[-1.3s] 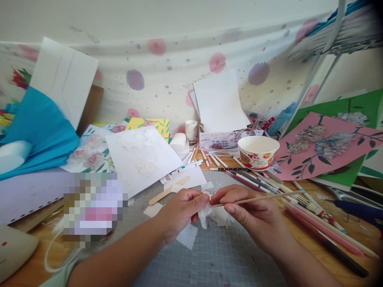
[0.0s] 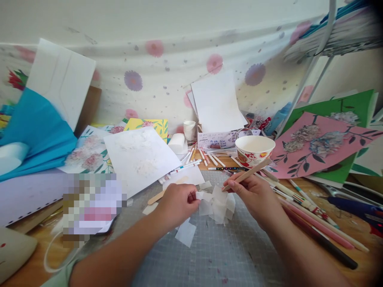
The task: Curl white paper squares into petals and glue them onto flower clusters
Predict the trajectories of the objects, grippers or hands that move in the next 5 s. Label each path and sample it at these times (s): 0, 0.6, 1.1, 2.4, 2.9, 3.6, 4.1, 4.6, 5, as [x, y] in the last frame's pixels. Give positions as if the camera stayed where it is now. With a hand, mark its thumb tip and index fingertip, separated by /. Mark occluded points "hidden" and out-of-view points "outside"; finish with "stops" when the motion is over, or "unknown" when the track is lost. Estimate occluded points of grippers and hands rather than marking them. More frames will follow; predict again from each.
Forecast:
long flat wooden stick: [247, 175] [247, 175] [212, 207] [248, 186] [253, 188] [256, 193] [258, 195] stops
white paper square: [186, 234] [186, 234] [187, 231] [202, 198] [203, 196] [202, 191] stops
left hand: [200, 203]/[195, 207] [185, 224]/[186, 218] [184, 235]/[183, 231] [209, 207]/[202, 206] [209, 200]/[207, 209] [207, 194]/[205, 208] [207, 195]/[207, 206] [208, 194]/[206, 202] [208, 194]/[205, 203]
right hand: [227, 179]/[227, 184] [229, 181]/[228, 183] [199, 219]/[200, 227] [227, 194]/[223, 196] [232, 196]/[228, 196] [228, 204]/[223, 204] [227, 202]/[221, 203] stops

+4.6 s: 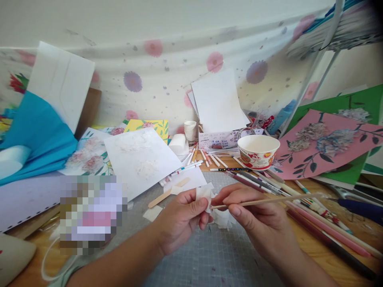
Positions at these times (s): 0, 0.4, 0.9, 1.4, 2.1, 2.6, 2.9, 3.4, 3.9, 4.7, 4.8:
long flat wooden stick: [266, 201] [267, 200] [268, 201] [268, 201] [258, 197] [263, 182] [263, 178] [248, 186] [260, 174] [255, 188] [261, 187]
white paper square: [205, 197] [205, 197] [205, 197] [205, 198] [207, 204] [204, 195] [203, 194] [208, 198] [207, 198] [208, 209] [210, 210]
left hand: [211, 198]/[209, 206] [210, 198]/[207, 207] [210, 199]/[207, 207] [210, 198]/[206, 209] [208, 208]/[201, 209] [201, 196]/[197, 201] [200, 196]/[198, 201] [203, 203]/[200, 206] [196, 200]/[195, 204] [212, 202]/[206, 208] [211, 203]/[206, 208]
right hand: [230, 206]/[224, 209] [231, 206]/[224, 209] [230, 206]/[224, 208] [228, 206]/[221, 208] [225, 202]/[219, 205] [236, 187]/[233, 187] [237, 182]/[235, 185] [225, 191]/[223, 193] [240, 176]/[237, 180] [232, 197]/[229, 199] [237, 196]/[233, 196]

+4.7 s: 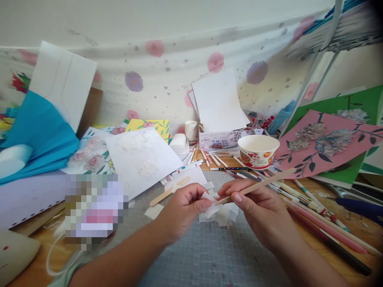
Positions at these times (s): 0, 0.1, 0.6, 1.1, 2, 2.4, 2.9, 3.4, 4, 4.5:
long flat wooden stick: [256, 187] [261, 185] [261, 186] [258, 187] [257, 186] [270, 173] [253, 184] [252, 184] [255, 180] [244, 177]
white paper square: [209, 206] [211, 207] [212, 208] [213, 208] [212, 201] [209, 198] [214, 202] [213, 203] [211, 198] [205, 194]
left hand: [213, 200]/[207, 206] [212, 201]/[207, 206] [214, 203]/[209, 207] [213, 204]/[209, 207] [210, 202]/[204, 208] [204, 198]/[200, 204] [215, 204]/[211, 212] [212, 197]/[210, 213] [210, 205]/[205, 208] [196, 199]/[195, 202]
right hand: [233, 195]/[230, 197] [237, 194]/[234, 194] [237, 195]/[232, 196] [234, 196]/[230, 199] [233, 192]/[230, 194] [247, 176]/[245, 178] [230, 190]/[228, 191] [233, 191]/[228, 195] [232, 185]/[228, 189] [230, 186]/[230, 190]

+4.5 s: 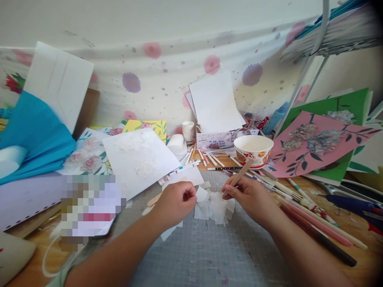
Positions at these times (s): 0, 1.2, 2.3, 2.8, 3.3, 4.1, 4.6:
long flat wooden stick: [239, 176] [242, 179] [239, 192] [247, 190] [247, 189] [251, 173] [238, 189]
white paper square: hidden [179, 215] [200, 213] [204, 204] [204, 203] [201, 192] [204, 195]
left hand: [193, 198]/[192, 201] [180, 219]/[178, 218] [206, 222]/[198, 213] [206, 203]/[199, 213] [206, 207]/[202, 211] [197, 198]/[194, 202] [207, 204]/[201, 210]
right hand: [225, 185]/[225, 189] [225, 188]/[225, 194] [218, 203]/[212, 208] [222, 200]/[215, 200] [224, 198]/[217, 197] [230, 180]/[228, 185] [218, 196]/[212, 200]

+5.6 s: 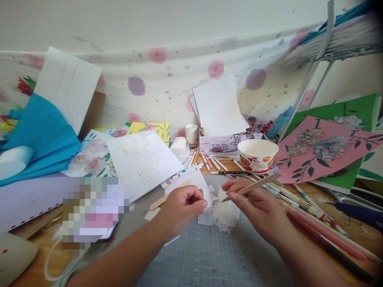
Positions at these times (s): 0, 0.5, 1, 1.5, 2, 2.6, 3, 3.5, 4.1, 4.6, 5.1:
long flat wooden stick: [251, 187] [252, 190] [251, 191] [250, 193] [250, 193] [249, 184] [245, 184] [249, 185] [258, 194] [262, 201] [263, 202]
white paper square: [206, 197] [213, 207] [212, 208] [211, 208] [211, 208] [205, 201] hidden hidden hidden hidden hidden
left hand: [208, 203]/[202, 208] [214, 211]/[212, 216] [213, 209]/[211, 216] [211, 210]/[209, 217] [211, 210]/[209, 217] [201, 207]/[199, 212] [203, 209]/[208, 210] [174, 226]/[174, 224] [210, 210]/[207, 214] [209, 205]/[209, 217] [211, 200]/[209, 220]
right hand: [228, 193]/[226, 198] [231, 197]/[226, 199] [228, 198]/[223, 199] [227, 202]/[222, 203] [227, 201]/[221, 204] [228, 190]/[226, 194] [228, 189]/[227, 194] [229, 193]/[226, 197] [237, 203]/[230, 205] [230, 209]/[223, 211] [231, 209]/[223, 210]

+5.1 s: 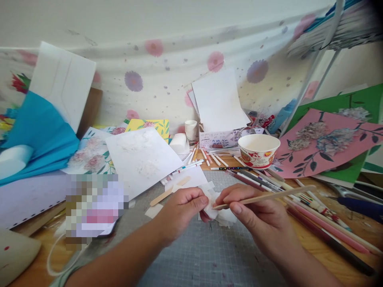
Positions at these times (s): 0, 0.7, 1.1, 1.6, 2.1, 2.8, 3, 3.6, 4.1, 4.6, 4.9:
long flat wooden stick: [264, 197] [258, 192] [253, 192] [256, 179] [270, 183] [257, 192] [258, 190] [261, 186] [267, 188] [257, 193] [255, 192]
white paper square: [210, 206] [212, 206] [213, 208] [205, 200] [211, 198] [212, 203] [213, 204] [211, 200] [211, 197] [211, 203] [211, 202]
left hand: [211, 196]/[209, 216] [211, 196]/[210, 214] [211, 209]/[209, 214] [204, 198]/[201, 203] [208, 195]/[206, 205] [212, 197]/[209, 210] [213, 198]/[210, 209] [210, 196]/[208, 207] [210, 195]/[207, 205] [212, 197]/[209, 209] [212, 198]/[210, 210]
right hand: [231, 205]/[223, 206] [231, 200]/[224, 203] [227, 201]/[222, 202] [232, 187]/[231, 193] [237, 188]/[232, 192] [228, 198]/[220, 199] [230, 196]/[222, 198] [231, 189]/[225, 193] [232, 192]/[226, 192] [227, 199]/[218, 199] [227, 197]/[220, 200]

